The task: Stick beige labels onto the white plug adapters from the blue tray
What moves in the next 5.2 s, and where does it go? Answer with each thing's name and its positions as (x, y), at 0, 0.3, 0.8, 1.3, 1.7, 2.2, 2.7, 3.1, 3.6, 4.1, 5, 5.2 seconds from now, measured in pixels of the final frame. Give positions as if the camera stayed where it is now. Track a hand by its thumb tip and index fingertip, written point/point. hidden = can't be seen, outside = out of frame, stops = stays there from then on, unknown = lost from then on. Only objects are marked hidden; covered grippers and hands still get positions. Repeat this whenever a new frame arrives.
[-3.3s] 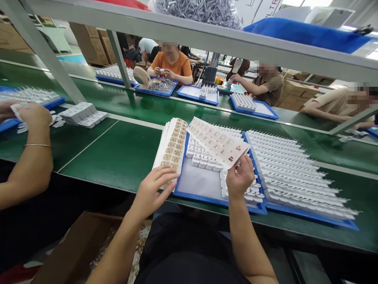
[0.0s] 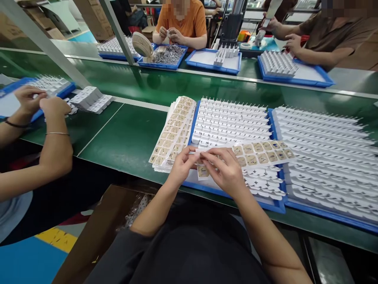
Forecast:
long sheet of beige labels: (247, 156) (244, 156) (245, 157) (234, 153) stops
white plug adapter: hidden hidden hidden hidden (243, 182) (229, 184) (215, 178) (211, 179) stops
small beige label: (203, 156) (200, 160) (202, 161) (246, 173) (275, 196) (255, 200) (215, 198) (215, 181) (215, 181) (214, 180) (213, 177) (210, 178)
left hand: (201, 152)/(197, 154) (198, 148)/(195, 157) (202, 154)/(199, 161) (184, 140)/(184, 145) (239, 192)/(246, 178) (225, 189)/(226, 178) (218, 193)/(217, 171) (214, 187)/(214, 171) (213, 189)/(215, 170) (213, 188)/(215, 171) (212, 185)/(214, 171) (213, 187)/(211, 171)
right hand: (207, 160)/(199, 153) (206, 161)/(198, 154) (203, 163)/(197, 160) (241, 174)/(243, 175) (278, 199)/(281, 200) (258, 201)/(260, 201) (220, 193)/(223, 193) (221, 179)/(224, 178) (220, 176)/(223, 175) (219, 177)/(221, 176) (212, 174)/(215, 171) (214, 172)/(212, 167)

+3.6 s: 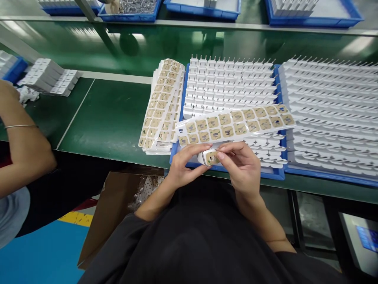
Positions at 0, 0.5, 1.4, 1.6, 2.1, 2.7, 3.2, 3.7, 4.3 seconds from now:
white plug adapter: (206, 158) (206, 157) (205, 156) (205, 157) (208, 158) (207, 160) (203, 161) (158, 136) (88, 100)
small beige label: (213, 159) (212, 158) (209, 155) (207, 157) (209, 158) (208, 163) (205, 163) (189, 179) (183, 168)
left hand: (211, 167)/(211, 147) (210, 166)/(212, 148) (210, 163)/(210, 148) (210, 164)/(207, 148) (208, 164)/(206, 153) (210, 163)/(206, 159) (208, 167)/(202, 158) (162, 140)/(150, 126) (82, 95)/(82, 98)
right hand: (218, 153)/(221, 152) (217, 154)/(219, 152) (209, 151)/(212, 147) (210, 149)/(208, 144) (201, 160)/(208, 151) (210, 157)/(210, 152) (209, 157)/(206, 152) (192, 173)/(188, 175) (189, 164)/(182, 165)

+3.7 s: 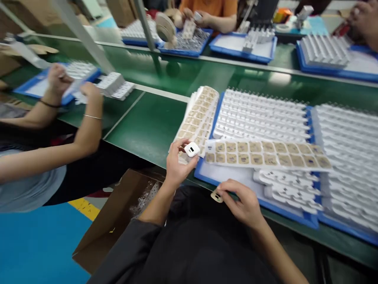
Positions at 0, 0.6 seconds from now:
white plug adapter: (191, 149) (137, 107)
small beige label: (217, 196) (211, 184)
left hand: (194, 154)/(188, 139) (135, 103)/(134, 105)
right hand: (220, 192)/(217, 193) (217, 182)/(211, 182)

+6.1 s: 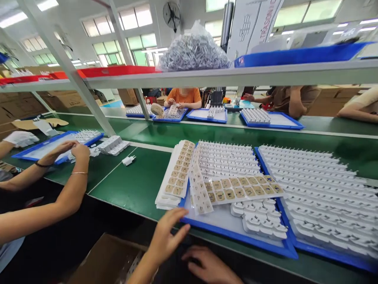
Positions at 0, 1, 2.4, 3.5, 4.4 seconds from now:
long sheet of beige labels: (243, 189) (243, 189) (221, 169) (214, 164) (213, 166)
long sheet of beige labels: (199, 185) (180, 164) stops
small beige label: hidden hidden (200, 196) (205, 193) (214, 188)
left hand: (190, 228)/(192, 215) (166, 177)/(166, 173) (201, 184)/(199, 174) (202, 189)/(199, 177) (199, 186)/(196, 176)

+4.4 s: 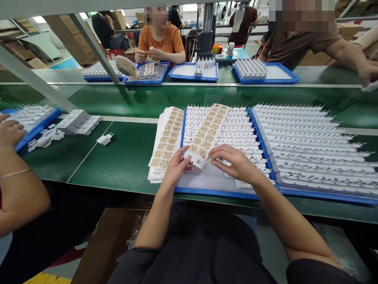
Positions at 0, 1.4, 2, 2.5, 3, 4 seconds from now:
small beige label: (210, 159) (257, 187) (238, 186) (232, 189) (225, 181) (225, 181)
left hand: (193, 157)/(189, 146) (225, 180)/(224, 171) (226, 186)/(225, 168) (224, 188)/(222, 168) (222, 190)/(226, 170) (223, 190)/(227, 170)
right hand: (213, 161)/(210, 162) (264, 189)/(264, 191) (244, 183)/(245, 184) (238, 182)/(238, 183) (232, 177)/(231, 176) (232, 177)/(233, 176)

